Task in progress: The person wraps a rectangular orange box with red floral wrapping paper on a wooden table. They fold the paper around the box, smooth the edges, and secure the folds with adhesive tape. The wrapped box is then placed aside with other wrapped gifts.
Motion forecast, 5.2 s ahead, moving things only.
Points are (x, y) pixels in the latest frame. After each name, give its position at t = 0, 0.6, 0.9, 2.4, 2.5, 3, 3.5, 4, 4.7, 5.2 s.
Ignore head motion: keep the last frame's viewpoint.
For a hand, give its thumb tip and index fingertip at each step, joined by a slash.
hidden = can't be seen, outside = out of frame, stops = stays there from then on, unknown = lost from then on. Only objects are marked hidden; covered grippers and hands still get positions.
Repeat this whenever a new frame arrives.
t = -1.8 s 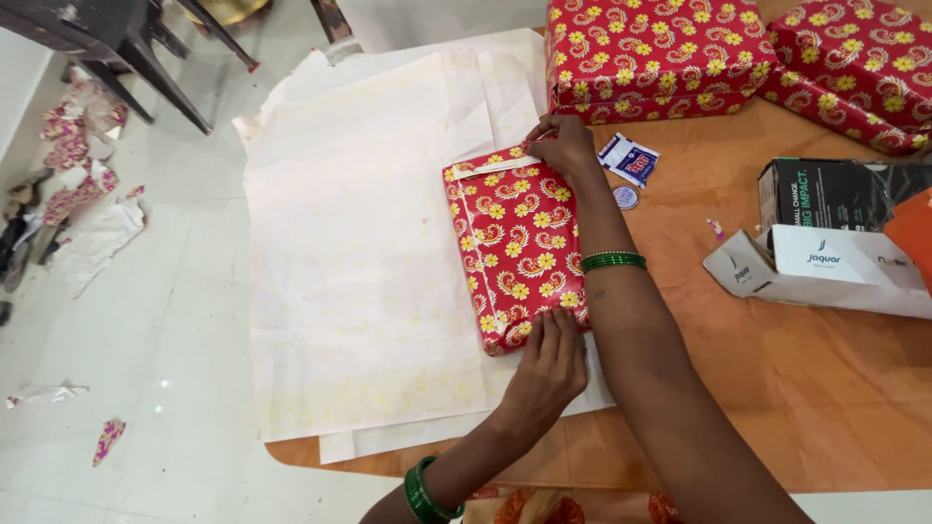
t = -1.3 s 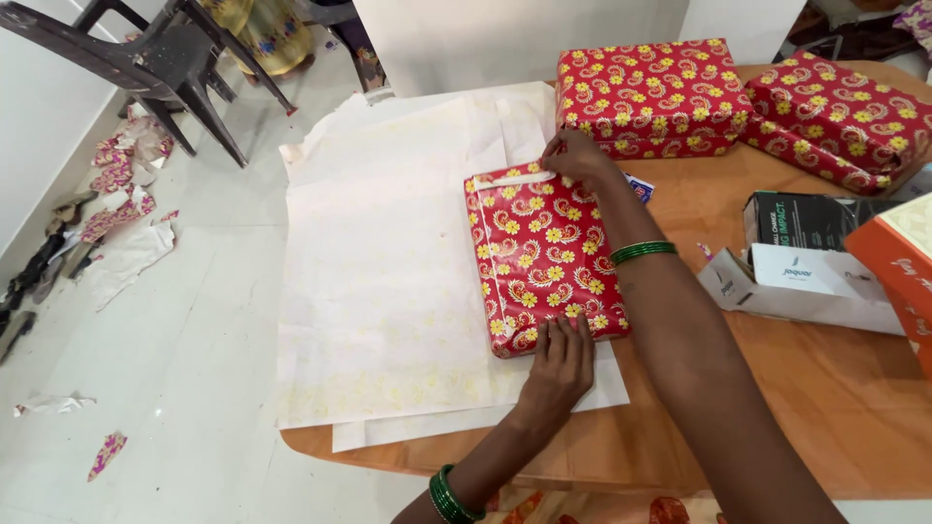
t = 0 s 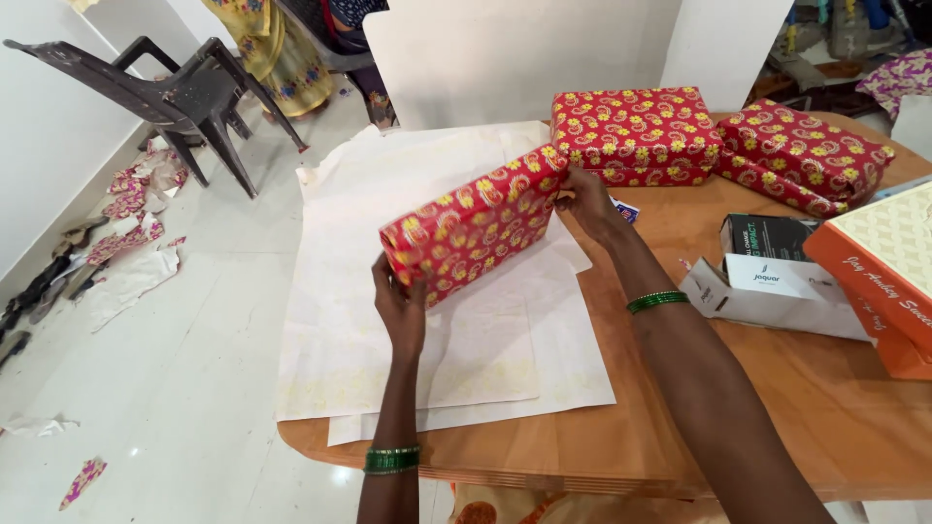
red floral wrapped gift box: (478, 223) (511, 246) (518, 249) (525, 233) (525, 233) (531, 223) (531, 221) (536, 220) (534, 230) (538, 228)
left hand: (422, 273)/(393, 250) (427, 234)/(431, 246) (437, 238)/(439, 255) (433, 237)/(435, 244) (433, 236)/(435, 243) (444, 240)/(444, 228) (454, 245)/(446, 226) (454, 259)/(452, 231) (449, 251)/(451, 256) (453, 248)/(456, 252)
right hand: (564, 173)/(546, 173) (587, 200)/(590, 206) (589, 216)/(593, 219) (596, 210)/(599, 217) (598, 213)/(600, 219) (606, 211)/(605, 216) (607, 212)/(604, 216) (615, 210)/(614, 216) (605, 211)/(607, 213) (621, 213)/(618, 209)

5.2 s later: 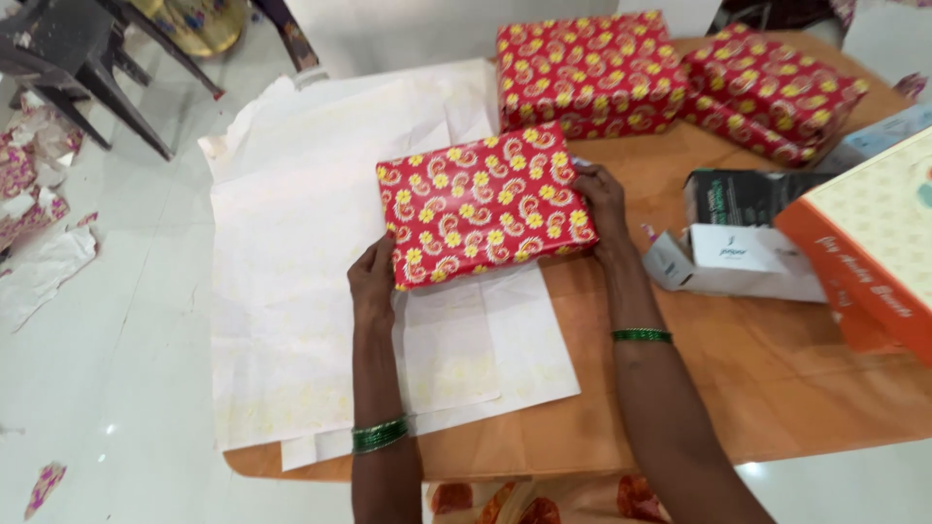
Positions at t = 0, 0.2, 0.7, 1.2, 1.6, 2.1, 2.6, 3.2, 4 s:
red floral wrapped gift box: (485, 204) (499, 199) (552, 135) (591, 37) (596, 39) (597, 37) (595, 41) stops
cream and orange sweets box: (871, 233) (871, 233) (871, 233) (871, 233) (871, 233) (871, 233) (871, 233) (871, 233) (924, 196)
left hand: (389, 238)/(395, 238) (404, 234)/(408, 231) (444, 163)/(448, 160) (502, 36)/(499, 47) (514, 26)/(511, 43) (520, 22)/(515, 39) (512, 31)/(513, 49) (535, 61)/(528, 55) (877, 207)/(846, 161)
right hand: (577, 179)/(574, 173) (593, 169)/(588, 162) (667, 94)/(662, 85) (690, 0)/(676, 14) (697, 1)/(681, 22) (696, 5)/(682, 27) (693, 7)/(679, 32) (679, 26)/(697, 16) outside

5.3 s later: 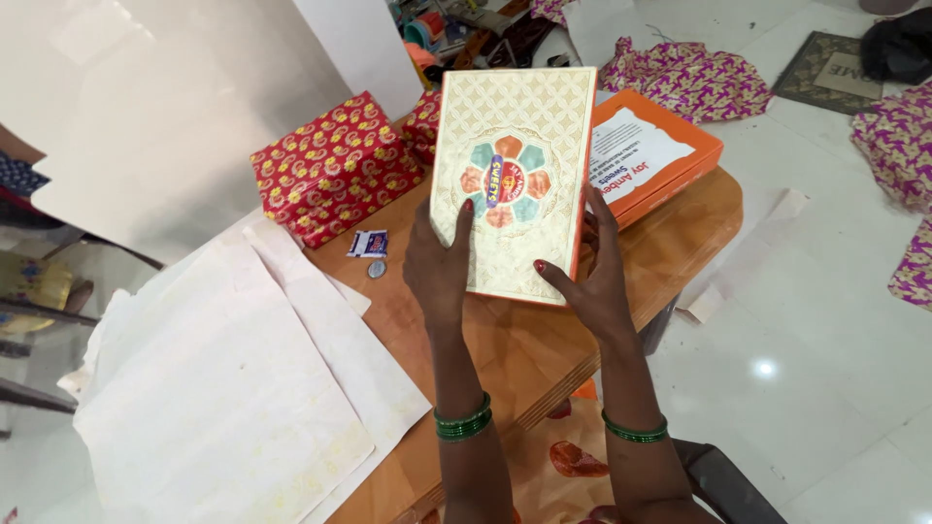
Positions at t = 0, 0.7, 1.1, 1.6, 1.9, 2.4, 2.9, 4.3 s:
cream and orange sweets box: (510, 182) (289, 314) (226, 368) (208, 372) (208, 376) (224, 350) (225, 354) (232, 344)
white-backed wrapping paper sheet: (218, 386) (218, 386) (218, 386) (218, 386) (218, 386) (295, 393) (285, 387) (308, 336)
left hand: (467, 207)/(437, 199) (235, 380)/(235, 364) (149, 458)/(178, 424) (151, 431)/(168, 390) (155, 438)/(172, 393) (158, 430)/(181, 389) (161, 433)/(185, 389) (163, 425)/(196, 383)
right hand: (531, 264)/(586, 188) (319, 299)/(312, 285) (294, 343)/(295, 344) (287, 375)/(279, 339) (282, 386)/(289, 342) (308, 352)/(325, 302) (342, 381)/(341, 326) (323, 306)/(331, 281)

